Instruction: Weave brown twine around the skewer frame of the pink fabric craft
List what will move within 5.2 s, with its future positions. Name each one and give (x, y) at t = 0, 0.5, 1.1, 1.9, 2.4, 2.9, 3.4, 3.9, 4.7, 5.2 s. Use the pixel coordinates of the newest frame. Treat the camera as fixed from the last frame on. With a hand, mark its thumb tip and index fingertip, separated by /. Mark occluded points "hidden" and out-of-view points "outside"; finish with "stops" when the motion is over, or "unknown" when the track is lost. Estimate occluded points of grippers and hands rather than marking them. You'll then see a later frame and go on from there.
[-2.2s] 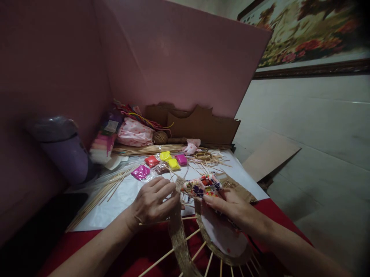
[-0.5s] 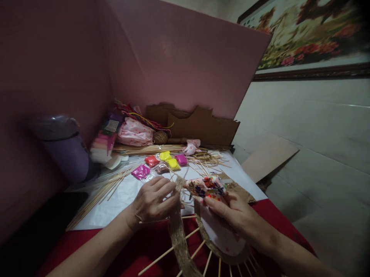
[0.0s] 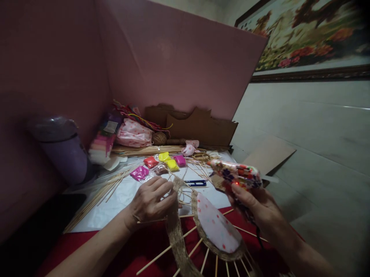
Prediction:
floral hot glue gun: (242, 177) (230, 191) (231, 183) (233, 188) stops
pink fabric fan with skewers and twine: (210, 232) (213, 231) (212, 230) (209, 239) (208, 238) (206, 242) stops
right hand: (232, 185)/(227, 195) (238, 197)/(231, 192) (233, 190)/(232, 180) (193, 196)/(183, 194) (191, 196)/(183, 193) (192, 205)/(182, 201) (190, 204)/(179, 200) (192, 203)/(180, 199) (193, 203)/(181, 199) (194, 193)/(183, 189)

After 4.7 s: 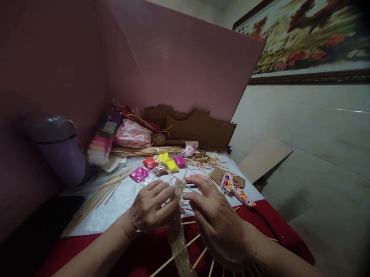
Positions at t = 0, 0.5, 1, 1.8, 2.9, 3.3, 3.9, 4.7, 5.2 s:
pink fabric fan with skewers and twine: (210, 245) (211, 244) (211, 245) (210, 245) (216, 232) (215, 233) (218, 239) (216, 237) (214, 234)
left hand: (178, 207)/(179, 202) (178, 207)/(180, 201) (179, 207)/(180, 201) (177, 206)/(179, 201) (178, 202)/(184, 195) (179, 205)/(180, 195) (179, 207)/(178, 199) stops
right hand: (195, 204)/(183, 200) (196, 194)/(186, 190) (196, 197)/(186, 193) (195, 202)/(182, 196) (239, 167)/(239, 171) (221, 181)/(213, 178) (213, 179)/(215, 182) (217, 168)/(211, 167) (211, 167)/(208, 165)

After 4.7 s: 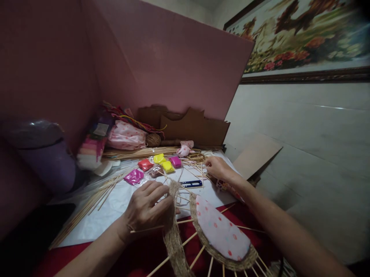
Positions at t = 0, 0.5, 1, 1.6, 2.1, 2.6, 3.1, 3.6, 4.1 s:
short bamboo stick: hidden hidden (205, 155) (187, 182) (181, 176) (179, 172) (179, 173) stops
right hand: (211, 167)/(206, 167) (206, 166)/(203, 165) (205, 154)/(202, 155) (194, 167)/(193, 169) (182, 172)/(182, 174) (178, 168)/(179, 173) (179, 167)/(180, 171) (177, 169)/(178, 173) (181, 168)/(181, 171)

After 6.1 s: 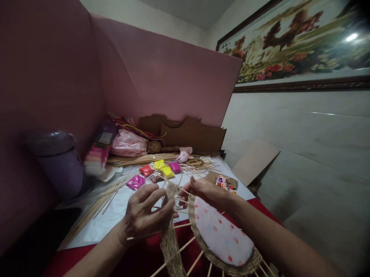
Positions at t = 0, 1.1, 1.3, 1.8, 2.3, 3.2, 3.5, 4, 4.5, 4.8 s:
pink fabric fan with skewers and twine: (212, 239) (211, 243) (212, 242) (204, 240) (187, 235) (189, 240) (190, 234) (194, 228) (192, 230) (194, 232)
left hand: (172, 210)/(174, 202) (166, 200)/(159, 180) (157, 186)/(152, 178) (156, 183)/(155, 188) (157, 181)/(158, 175) (158, 183)/(159, 183) (159, 182)/(159, 184) (159, 184)/(160, 183) (160, 184)/(158, 185) (158, 187)/(155, 190)

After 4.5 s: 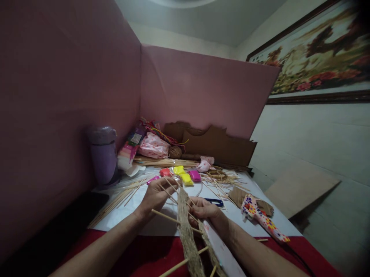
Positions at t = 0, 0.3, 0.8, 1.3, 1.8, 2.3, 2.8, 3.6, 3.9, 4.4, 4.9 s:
left hand: (181, 186)/(178, 186) (179, 188)/(175, 191) (179, 202)/(174, 213) (179, 209)/(171, 215) (179, 212)/(171, 219) (177, 217)/(176, 217) (179, 220)/(176, 219) (184, 190)/(187, 186) (184, 188)/(183, 190) (185, 190)/(185, 192) (184, 189)/(181, 189)
right hand: (196, 207)/(188, 210) (198, 203)/(191, 206) (199, 203)/(194, 205) (198, 204)/(193, 205) (198, 204)/(193, 206) (198, 203)/(193, 205) (198, 203)/(193, 205) (196, 212)/(188, 214) (195, 212)/(187, 214) (190, 201)/(185, 200) (186, 192)/(183, 187)

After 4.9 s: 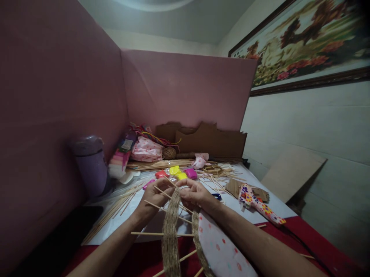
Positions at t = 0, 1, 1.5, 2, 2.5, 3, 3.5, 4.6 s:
pink fabric fan with skewers and twine: (209, 246) (219, 245) (218, 244) (217, 246) (218, 244) stops
left hand: (178, 189)/(177, 190) (168, 193)/(165, 195) (168, 195)/(169, 199) (163, 182)/(161, 187) (171, 199)/(170, 201) (166, 193)/(172, 193) (161, 194)/(169, 194) (169, 208)/(171, 213)
right hand: (181, 191)/(179, 187) (190, 191)/(187, 186) (190, 191)/(187, 186) (188, 193)/(185, 190) (188, 192)/(182, 188) (192, 188)/(187, 184) (193, 188)/(187, 186) (189, 187)/(186, 189)

